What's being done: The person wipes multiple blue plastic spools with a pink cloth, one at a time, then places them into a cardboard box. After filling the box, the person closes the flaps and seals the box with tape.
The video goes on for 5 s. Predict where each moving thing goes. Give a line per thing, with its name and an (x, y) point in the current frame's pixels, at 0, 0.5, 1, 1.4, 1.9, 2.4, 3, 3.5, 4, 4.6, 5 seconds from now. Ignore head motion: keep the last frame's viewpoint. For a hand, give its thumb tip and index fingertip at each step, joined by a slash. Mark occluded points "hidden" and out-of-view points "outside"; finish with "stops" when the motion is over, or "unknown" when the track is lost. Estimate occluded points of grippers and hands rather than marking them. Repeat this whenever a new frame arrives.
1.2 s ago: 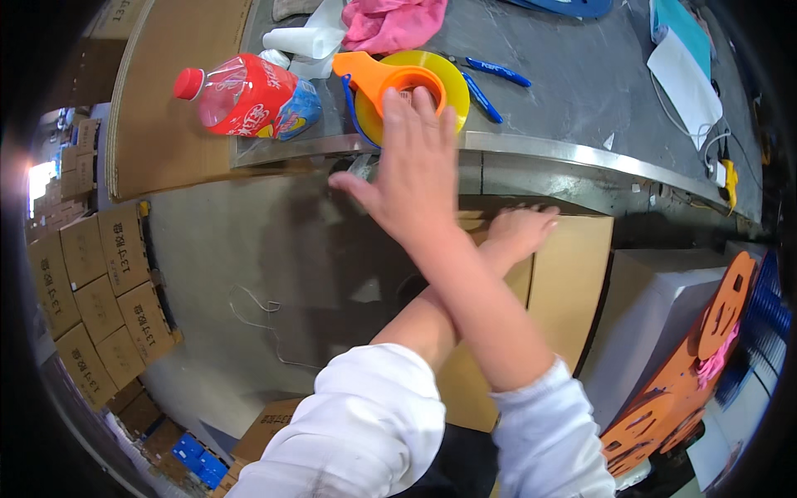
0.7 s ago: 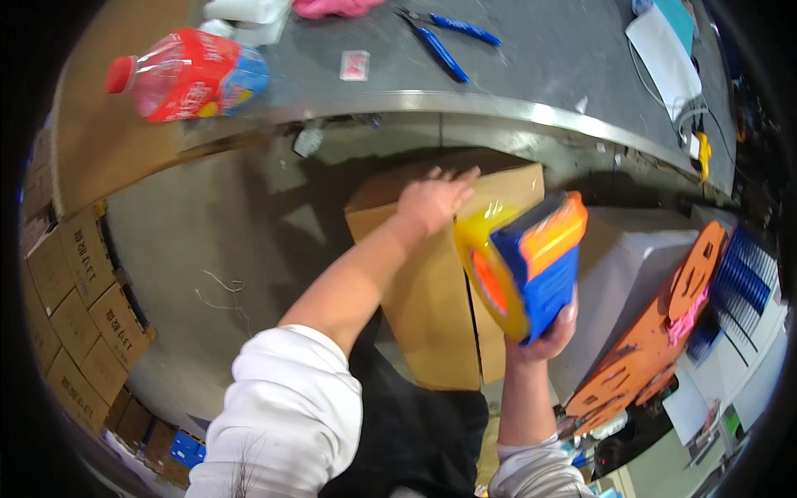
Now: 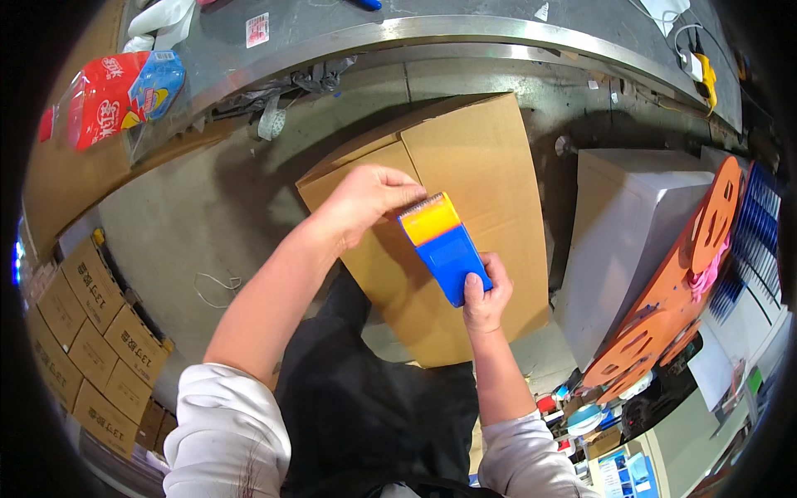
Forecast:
blue and orange tape dispenser: (445, 247) (444, 241) (434, 226) (500, 381) (479, 338) (529, 326) hidden hidden (610, 2) (610, 2) hidden
large brown cardboard box: (436, 227) (436, 227) (436, 227) (436, 227) (436, 227) (436, 227) (440, 224) (421, 247) (405, 298) (205, 363) (130, 366)
left hand: (423, 189)/(421, 199) (395, 106)/(390, 103) (418, 136)/(421, 99) (463, 283)/(489, 257) (478, 316)/(501, 298) (463, 308)/(488, 295) (439, 131)/(420, 109) (405, 156)/(412, 183) (277, 283)/(295, 285) (205, 443)/(215, 433) (173, 449)/(176, 434)
right hand: (459, 275)/(467, 264) (443, 266)/(469, 259) (432, 237)/(459, 242) (488, 383)/(503, 375) (465, 335)/(476, 331) (495, 335)/(522, 327) (513, 325)/(524, 332) (503, 353)/(496, 343) (527, 344)/(513, 334) (287, 379)/(382, 323) unknown

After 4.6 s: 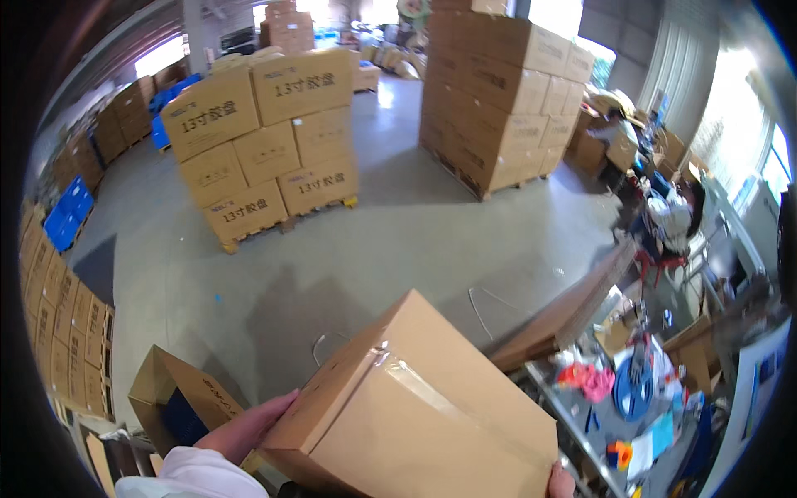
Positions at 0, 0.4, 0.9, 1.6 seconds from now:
large brown cardboard box: (417, 408) (378, 311) (404, 220) (428, 140)
left hand: (306, 386)/(323, 402) (257, 308)/(274, 322) unknown
right hand: (556, 462)/(556, 474) (539, 302)/(538, 319) (514, 196)/(517, 213) (500, 116)/(503, 128)

